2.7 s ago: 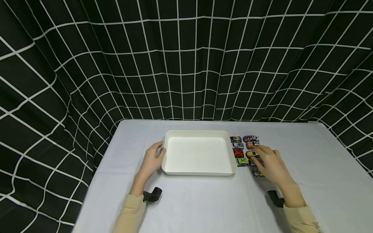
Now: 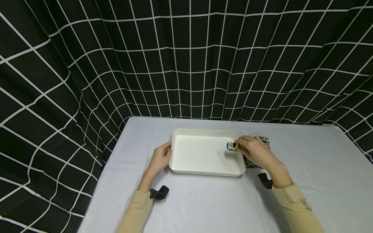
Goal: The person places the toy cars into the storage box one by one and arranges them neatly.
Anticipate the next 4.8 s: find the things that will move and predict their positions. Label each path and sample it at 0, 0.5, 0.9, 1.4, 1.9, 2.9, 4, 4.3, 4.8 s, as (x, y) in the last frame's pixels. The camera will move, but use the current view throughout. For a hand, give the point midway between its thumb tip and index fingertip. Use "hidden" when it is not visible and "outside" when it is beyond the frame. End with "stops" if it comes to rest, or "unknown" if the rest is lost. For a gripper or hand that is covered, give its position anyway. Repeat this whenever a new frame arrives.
yellow and white toy car: (234, 147) (223, 144) (215, 141) (207, 138) (200, 135) (186, 136) stops
right hand: (240, 147) (227, 144) (219, 142) (211, 138) (204, 136) (190, 136) (186, 137) stops

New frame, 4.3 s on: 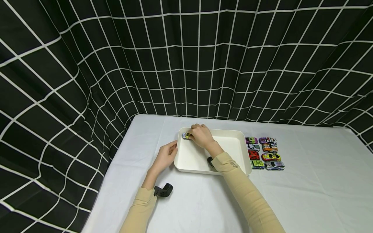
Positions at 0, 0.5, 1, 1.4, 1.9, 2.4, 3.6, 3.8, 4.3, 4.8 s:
right hand: (192, 136) (192, 135) (199, 131) (217, 131) (249, 142) (270, 156) (281, 165) stops

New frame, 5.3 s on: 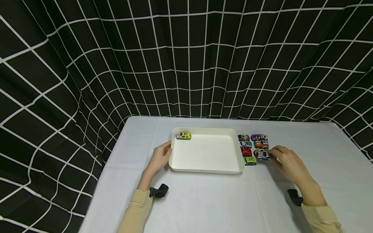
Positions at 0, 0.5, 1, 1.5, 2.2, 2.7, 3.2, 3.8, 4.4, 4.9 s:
silver toy car: (264, 155) (256, 146) (240, 138) (227, 136) (210, 138) (199, 141) (192, 141) (185, 141) (182, 142) (181, 141)
right hand: (273, 156) (264, 147) (249, 139) (233, 136) (216, 137) (206, 141) (198, 141) (191, 141) (188, 142) (187, 142)

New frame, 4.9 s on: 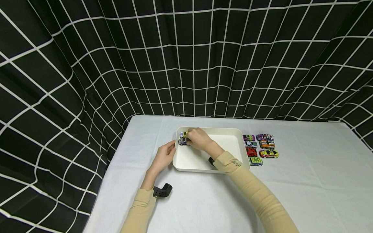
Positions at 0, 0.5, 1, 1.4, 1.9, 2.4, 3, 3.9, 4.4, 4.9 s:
right hand: (191, 142) (193, 140) (203, 139) (216, 139) (237, 141) (257, 147) (273, 153) (275, 153) stops

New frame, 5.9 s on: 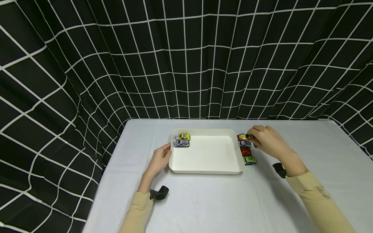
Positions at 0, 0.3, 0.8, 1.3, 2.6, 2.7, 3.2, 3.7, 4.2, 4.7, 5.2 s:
yellow and red toy car: (246, 137) (236, 136) (219, 139) (207, 142) (184, 148) stops
right hand: (253, 139) (241, 137) (224, 140) (213, 143) (189, 150) (188, 150) (188, 151) (185, 151) (184, 151) (188, 146) (202, 143)

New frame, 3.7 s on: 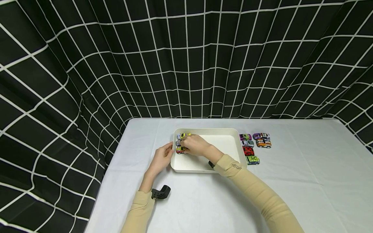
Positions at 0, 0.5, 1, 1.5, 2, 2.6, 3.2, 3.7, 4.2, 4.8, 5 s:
right hand: (187, 151) (186, 151) (190, 146) (204, 142) (232, 140) (260, 143) (271, 143) stops

